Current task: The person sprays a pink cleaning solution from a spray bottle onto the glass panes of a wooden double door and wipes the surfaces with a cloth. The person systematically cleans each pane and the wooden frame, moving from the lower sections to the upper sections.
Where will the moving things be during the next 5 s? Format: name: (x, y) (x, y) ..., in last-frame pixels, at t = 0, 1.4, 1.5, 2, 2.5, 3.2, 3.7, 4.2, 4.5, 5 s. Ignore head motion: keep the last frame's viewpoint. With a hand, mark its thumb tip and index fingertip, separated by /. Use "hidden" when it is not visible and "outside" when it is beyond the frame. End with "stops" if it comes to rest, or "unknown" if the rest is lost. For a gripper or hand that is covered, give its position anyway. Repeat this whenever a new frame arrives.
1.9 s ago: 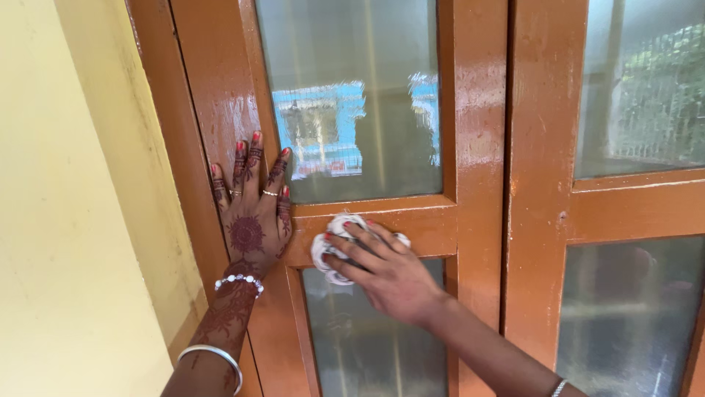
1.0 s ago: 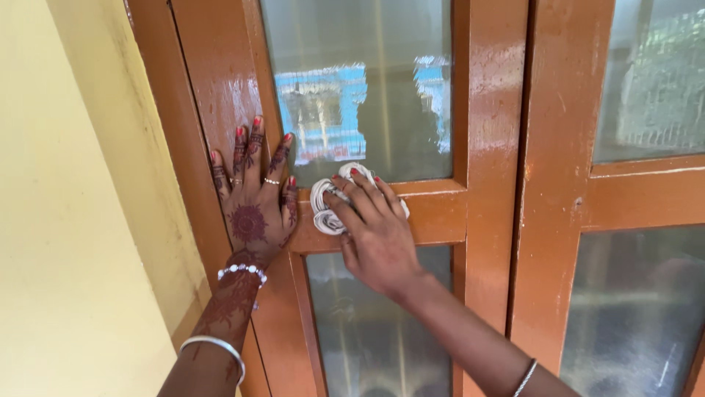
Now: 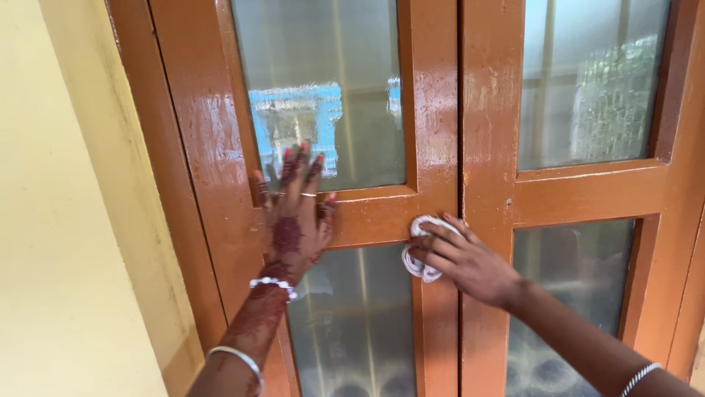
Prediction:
white cleaning cloth: (430, 246) (485, 196) (481, 221) (480, 289) (516, 187) (640, 171) (602, 175) (572, 181) (649, 167) (562, 174)
left hand: (331, 192)/(319, 151) (368, 211)/(367, 177) (369, 213)/(366, 179) (390, 218)/(367, 183) (462, 206)/(443, 162) (523, 194)/(524, 158) (520, 198)/(521, 162) (519, 202)/(523, 165) (518, 203)/(520, 166) (516, 205)/(517, 168)
right hand: (453, 267)/(408, 248) (512, 223)/(468, 191) (501, 250)/(465, 214) (486, 319)/(463, 286) (528, 223)/(505, 178) (642, 199)/(629, 160) (575, 204)/(593, 163) (562, 203)/(563, 169) (641, 184)/(641, 156) (558, 199)/(555, 163)

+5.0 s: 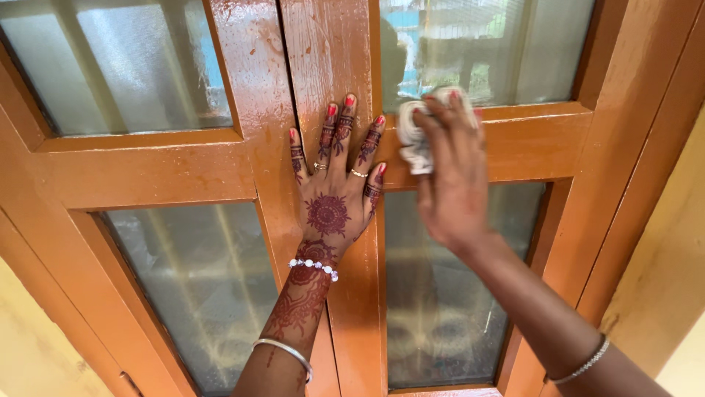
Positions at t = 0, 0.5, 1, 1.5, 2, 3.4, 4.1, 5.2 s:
white cleaning cloth: (433, 128) (486, 130) (390, 141) (351, 247) (352, 294) (300, 230) (319, 309) (375, 136)
left hand: (381, 166)/(380, 116) (378, 169)/(376, 122) (351, 218)/(339, 167) (310, 246)/(309, 205) (296, 250)/(306, 209) (238, 289)/(271, 229) (253, 277)/(268, 227) (337, 177)/(328, 122)
right hand: (430, 161)/(420, 112) (487, 166)/(474, 111) (404, 173)/(383, 128) (361, 273)/(331, 254) (360, 321)/(327, 312) (300, 256)/(274, 245) (328, 337)/(302, 328) (397, 181)/(350, 139)

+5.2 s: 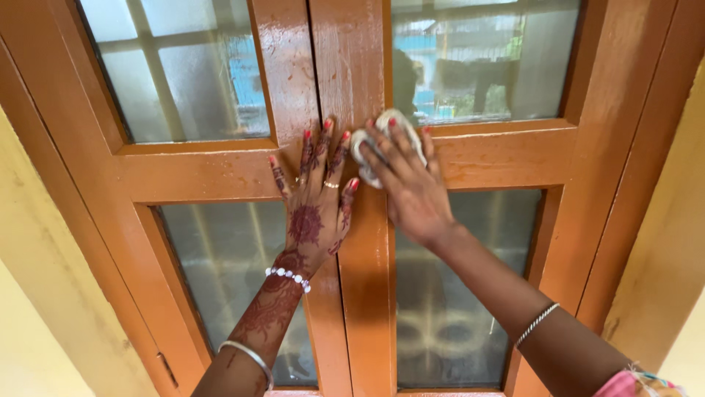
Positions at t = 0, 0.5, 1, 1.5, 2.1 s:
white cleaning cloth: (384, 146) (471, 132) (537, 122) (422, 125) (530, 127)
left hand: (352, 179)/(345, 132) (396, 155)/(405, 119) (396, 158)/(403, 119) (395, 159)/(397, 121) (393, 160)/(396, 118)
right hand: (403, 184)/(363, 147) (482, 161)/(461, 123) (533, 151)/(524, 113) (425, 155)/(407, 120) (519, 147)/(519, 118)

